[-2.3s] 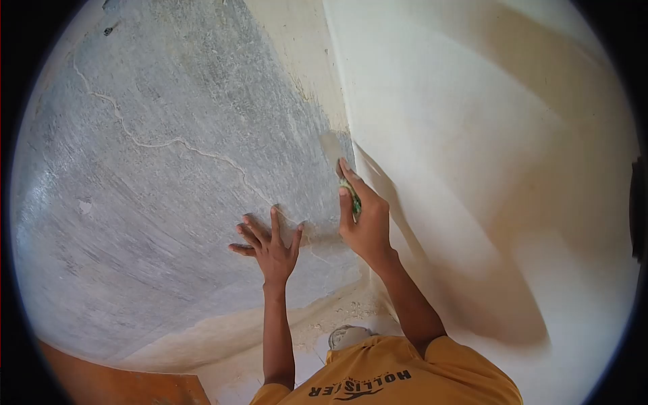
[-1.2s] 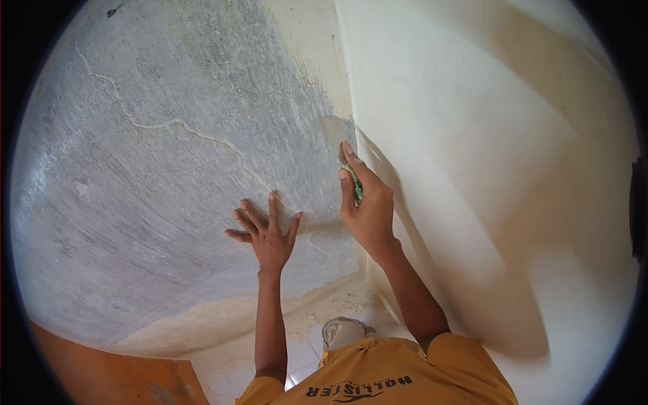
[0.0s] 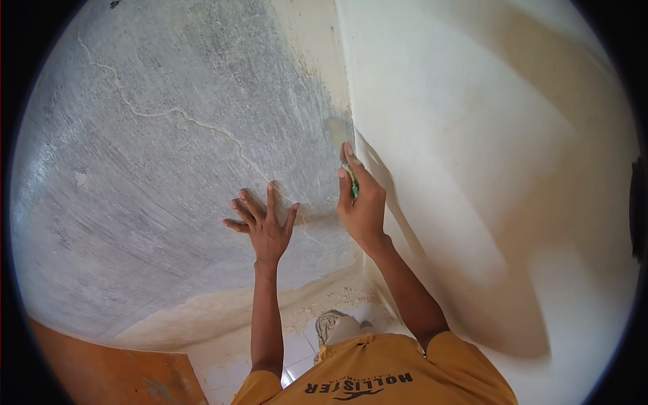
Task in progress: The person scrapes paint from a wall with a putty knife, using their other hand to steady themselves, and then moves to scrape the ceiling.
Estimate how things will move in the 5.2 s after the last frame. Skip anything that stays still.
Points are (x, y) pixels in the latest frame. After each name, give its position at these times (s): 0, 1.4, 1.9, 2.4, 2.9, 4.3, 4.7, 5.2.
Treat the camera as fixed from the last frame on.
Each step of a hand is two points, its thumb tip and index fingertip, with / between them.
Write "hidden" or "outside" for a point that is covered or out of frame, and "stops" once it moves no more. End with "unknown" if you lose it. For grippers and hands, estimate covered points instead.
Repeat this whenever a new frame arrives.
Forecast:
putty knife with green handle: (344, 159) (359, 149) (360, 157) (358, 152) (360, 151) (352, 157) (361, 167) (355, 148)
right hand: (344, 174)/(349, 150) (357, 160)/(363, 139) (356, 169)/(361, 149) (354, 165)/(361, 143) (356, 163)/(363, 140) (351, 170)/(356, 147) (362, 179)/(363, 158) (354, 162)/(357, 143)

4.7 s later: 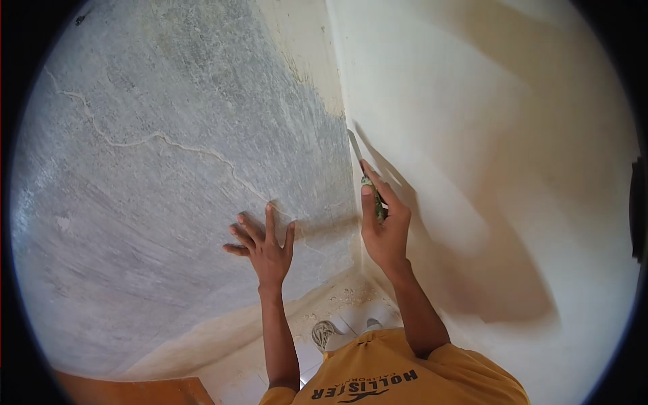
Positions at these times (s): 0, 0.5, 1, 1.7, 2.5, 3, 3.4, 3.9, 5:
putty knife with green handle: (364, 175) (356, 157) (348, 157) (338, 158) (325, 170) (322, 171) (328, 158) (319, 167) (318, 176)
right hand: (367, 189)/(365, 166) (357, 171)/(358, 151) (347, 171)/(350, 149) (339, 173)/(344, 149) (329, 179)/(334, 152) (318, 183)/(325, 158) (326, 174)/(330, 149) (319, 173)/(327, 149) (320, 183)/(326, 159)

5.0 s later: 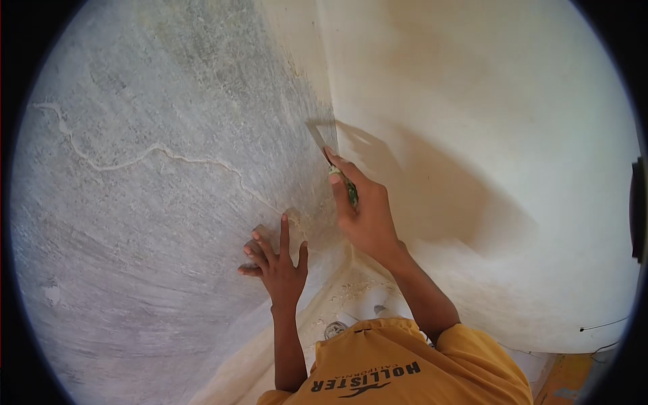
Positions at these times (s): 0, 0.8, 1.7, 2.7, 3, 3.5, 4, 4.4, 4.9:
putty knife with green handle: (332, 165) (336, 152) (330, 156) (339, 144) (341, 142) (339, 161) (345, 140) (351, 147) (352, 145)
right hand: (338, 170)/(334, 147) (340, 165)/(337, 141) (338, 170)/(334, 143) (343, 164)/(340, 137) (344, 160)/(339, 140) (344, 166)/(341, 142) (348, 156)/(346, 133) (355, 159)/(352, 138) (357, 157)/(351, 136)

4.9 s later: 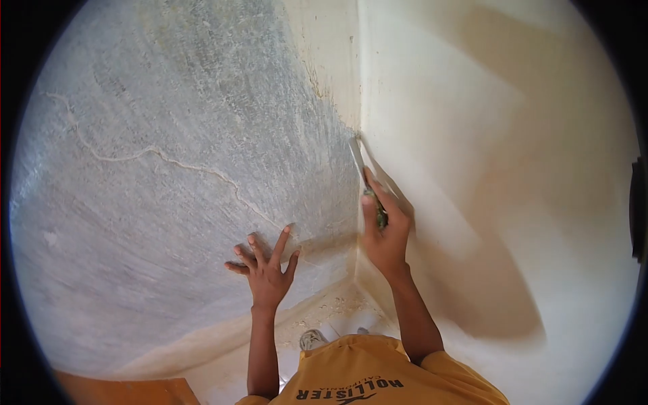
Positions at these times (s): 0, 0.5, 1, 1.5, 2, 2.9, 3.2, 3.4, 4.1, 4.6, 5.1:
putty knife with green handle: (367, 184) (369, 194) (369, 187) (367, 178) (365, 189) (367, 189) (370, 188) (380, 200) (372, 184) (368, 176) (367, 185)
right hand: (367, 199)/(370, 174) (369, 203)/(372, 177) (370, 202)/(373, 175) (369, 192)/(372, 167) (366, 201)/(368, 174) (368, 202)/(371, 177) (371, 209)/(378, 178) (380, 220)/(385, 191) (370, 202)/(375, 175) (367, 196)/(373, 170) (367, 202)/(372, 176)

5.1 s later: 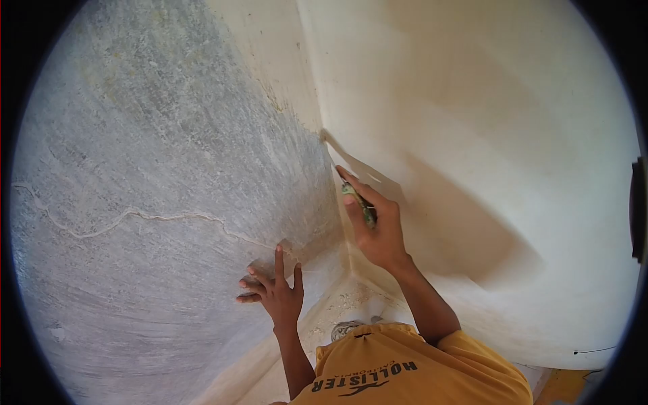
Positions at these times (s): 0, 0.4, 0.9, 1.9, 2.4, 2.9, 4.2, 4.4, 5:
putty knife with green handle: (345, 182) (353, 175) (348, 174) (356, 179) (355, 173) (350, 174) (355, 181) (354, 176) (348, 179)

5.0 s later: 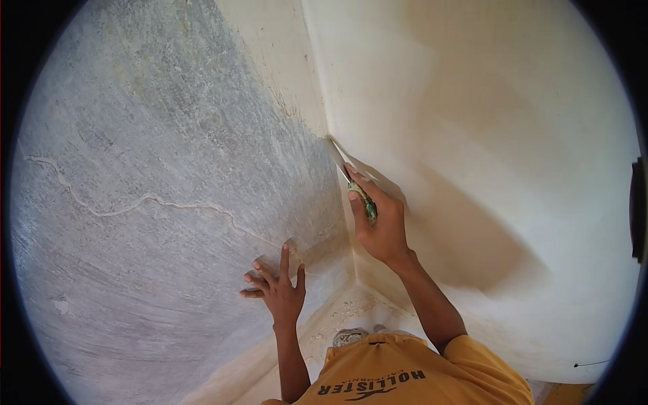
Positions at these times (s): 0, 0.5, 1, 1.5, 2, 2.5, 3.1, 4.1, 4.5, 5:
putty knife with green handle: (350, 181) (344, 185) (346, 187) (340, 179) (340, 198) (343, 176) (336, 162) (337, 183) (338, 196) (342, 181)
right hand: (354, 195)/(352, 166) (351, 199)/(347, 171) (352, 205)/(348, 177) (346, 196)/(344, 165) (346, 212)/(341, 184) (347, 194)/(345, 159) (341, 186)/(339, 153) (345, 203)/(341, 172) (342, 209)/(338, 180) (348, 199)/(343, 167)

